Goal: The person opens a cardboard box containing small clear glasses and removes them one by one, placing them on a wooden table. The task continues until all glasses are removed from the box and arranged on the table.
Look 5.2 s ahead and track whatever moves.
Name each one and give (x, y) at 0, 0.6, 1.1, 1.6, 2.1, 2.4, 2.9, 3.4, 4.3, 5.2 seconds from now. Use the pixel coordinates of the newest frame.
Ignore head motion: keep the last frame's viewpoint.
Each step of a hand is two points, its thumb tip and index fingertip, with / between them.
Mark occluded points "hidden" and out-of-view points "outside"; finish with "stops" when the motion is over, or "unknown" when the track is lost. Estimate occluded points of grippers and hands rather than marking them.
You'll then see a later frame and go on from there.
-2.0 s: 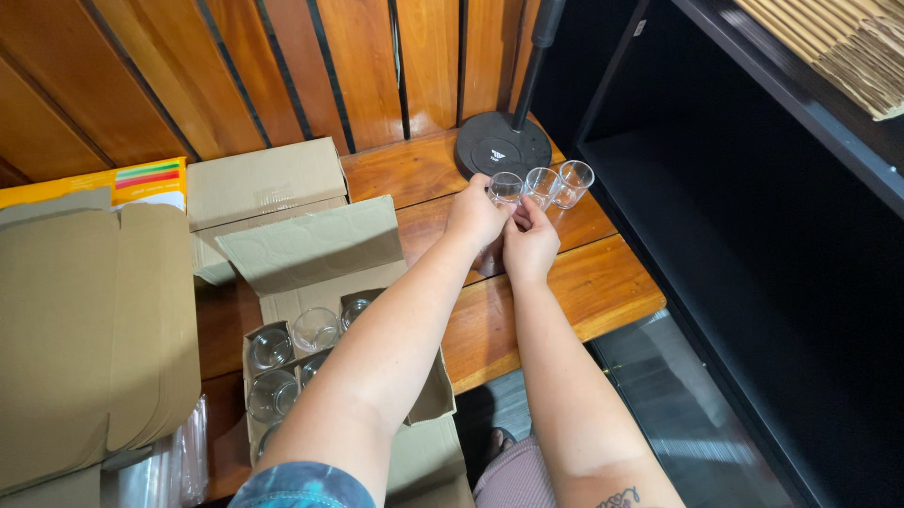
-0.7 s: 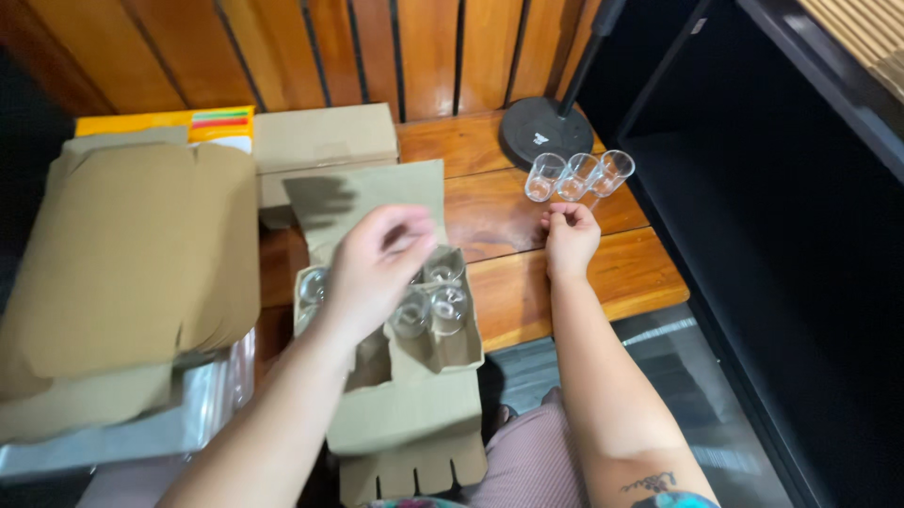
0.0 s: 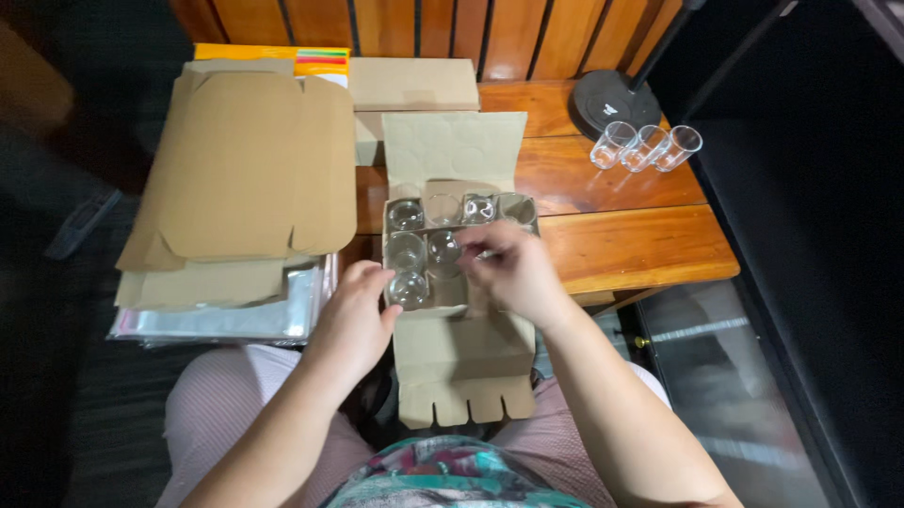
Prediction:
small clear glass: (408, 291) (412, 289) (411, 286) (412, 285) (409, 285) (421, 276) (451, 237) (517, 208) (598, 172) (587, 147)
left hand: (396, 314)/(390, 278) (389, 304)/(393, 281) (385, 303)/(394, 283) (386, 304)/(393, 282) (390, 304)/(395, 280) (390, 290)/(403, 262) (440, 243)/(420, 222) (523, 219)/(519, 218) (595, 193)/(584, 165) (592, 162)/(577, 149)
right hand: (466, 258)/(459, 239) (408, 312)/(425, 276) (407, 306)/(428, 280) (403, 307)/(426, 278) (405, 306)/(430, 279) (410, 297)/(432, 265) (462, 247)/(475, 221) (521, 238)/(554, 199) (583, 189)/(616, 169) (584, 165)/(607, 149)

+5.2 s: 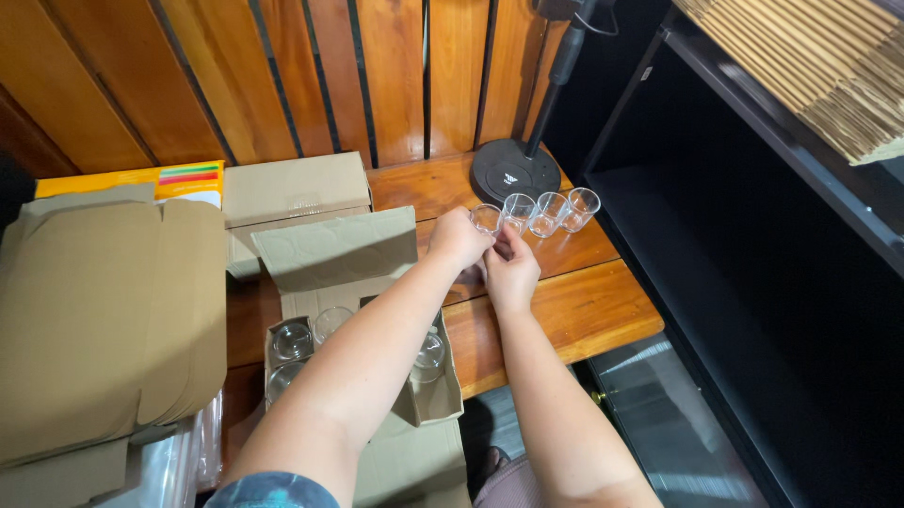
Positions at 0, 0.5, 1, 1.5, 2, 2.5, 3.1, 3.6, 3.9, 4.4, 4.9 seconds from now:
left hand: (490, 241)/(476, 227) (492, 234)/(472, 221) (496, 233)/(471, 220) (466, 266)/(447, 231) (410, 362)/(405, 341) (415, 370)/(409, 341) stops
right hand: (486, 242)/(506, 222) (481, 243)/(506, 220) (481, 239)/(504, 221) (497, 252)/(494, 247) (477, 312)/(476, 308) (429, 371)/(440, 333) stops

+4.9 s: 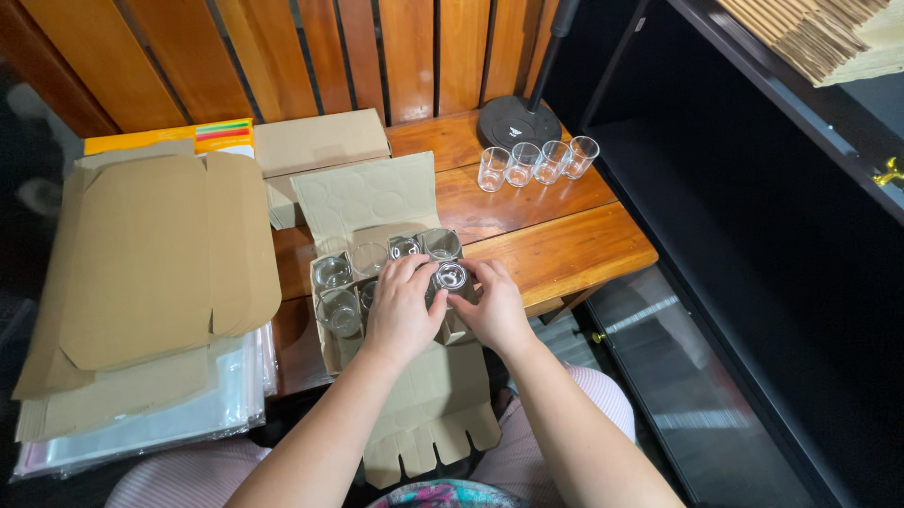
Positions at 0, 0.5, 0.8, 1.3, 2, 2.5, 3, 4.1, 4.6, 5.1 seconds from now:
small clear glass: (451, 278) (450, 278) (452, 276) (483, 262) (571, 243) (600, 222) (598, 195) (596, 177) stops
left hand: (444, 292)/(436, 267) (443, 292)/(436, 268) (429, 287)/(435, 266) (458, 260)/(464, 238) (571, 234)/(566, 260) (602, 240)/(579, 221) (592, 210)/(581, 190) (597, 201)/(576, 178) (531, 229)/(533, 215) (416, 303)/(412, 272)
right hand: (451, 301)/(461, 263) (450, 302)/(460, 263) (446, 297)/(461, 263) (473, 280)/(499, 246) (560, 262)/(597, 232) (586, 241)/(614, 223) (588, 210)/(610, 192) (589, 198)/(616, 182) (603, 226)/(608, 215) (490, 272)/(496, 251)

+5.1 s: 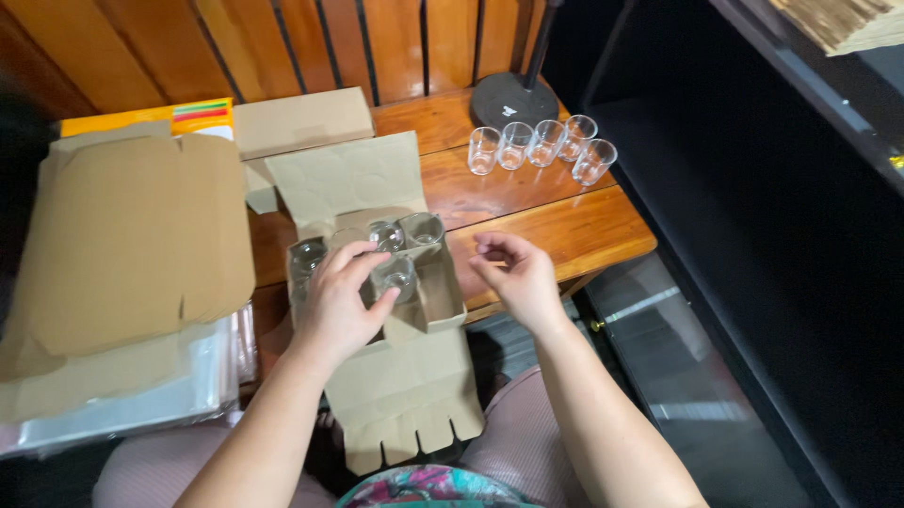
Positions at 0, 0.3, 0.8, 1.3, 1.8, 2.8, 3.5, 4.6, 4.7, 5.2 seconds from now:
small clear glass: (394, 278) (394, 278) (394, 274) (394, 273) (395, 274) (396, 273) (414, 259) (561, 186) (563, 181) (564, 161)
left hand: (392, 292)/(387, 260) (389, 296)/(379, 264) (388, 293)/(373, 261) (388, 293)/(373, 261) (387, 293)/(375, 260) (387, 296)/(374, 263) (411, 282)/(396, 235) (566, 202)/(551, 179) (567, 200)/(552, 178) (568, 179)/(550, 160)
right hand: (473, 260)/(480, 237) (414, 297)/(416, 254) (402, 296)/(409, 252) (401, 298)/(405, 253) (400, 298)/(407, 254) (399, 300)/(412, 258) (414, 281)/(433, 236) (555, 203)/(585, 180) (556, 199)/(583, 178) (562, 181)/(585, 162)

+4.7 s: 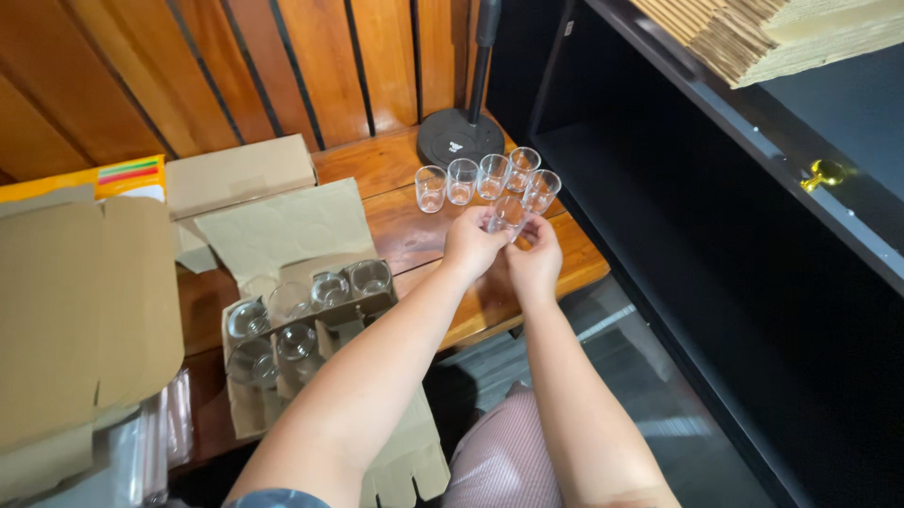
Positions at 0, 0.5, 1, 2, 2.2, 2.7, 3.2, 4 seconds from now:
small clear glass: (507, 216) (509, 194) stops
left hand: (513, 235)/(497, 213) (513, 212)/(495, 194) (517, 211)/(494, 192) (392, 241)/(384, 219) (299, 285)/(285, 261) (277, 360)/(266, 329) (283, 353)/(274, 327) (276, 350)/(277, 327)
right hand: (501, 235)/(526, 212) (507, 216)/(528, 195) (507, 209)/(525, 195) (523, 220)/(527, 214) (487, 223)/(491, 216) (319, 330)/(318, 307) (297, 366)/(297, 323) (300, 361)/(304, 318)

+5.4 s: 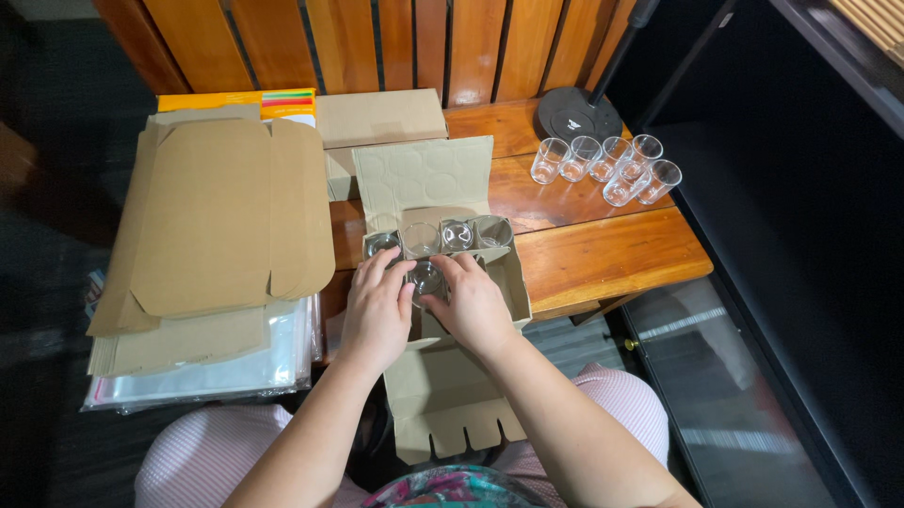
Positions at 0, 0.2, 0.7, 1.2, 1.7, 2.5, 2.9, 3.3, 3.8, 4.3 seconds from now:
small clear glass: (425, 281) (425, 280) (425, 279) (437, 267) (487, 253) (560, 232) (599, 209) (596, 190) (597, 181) (597, 179)
left hand: (410, 283)/(413, 264) (411, 285)/(412, 264) (410, 287)/(412, 265) (415, 275)/(422, 250) (471, 253)/(484, 259) (571, 254)/(540, 221) (605, 229)/(585, 196) (598, 210)/(583, 184) (599, 200)/(584, 175) (598, 196)/(581, 173)
right hand: (427, 303)/(434, 263) (427, 302)/(435, 262) (425, 302)/(434, 263) (423, 292)/(439, 247) (480, 278)/(513, 232) (556, 257)/(588, 225) (588, 225)/(619, 206) (590, 210)/(611, 193) (593, 200)/(613, 184) (594, 195)/(611, 187)

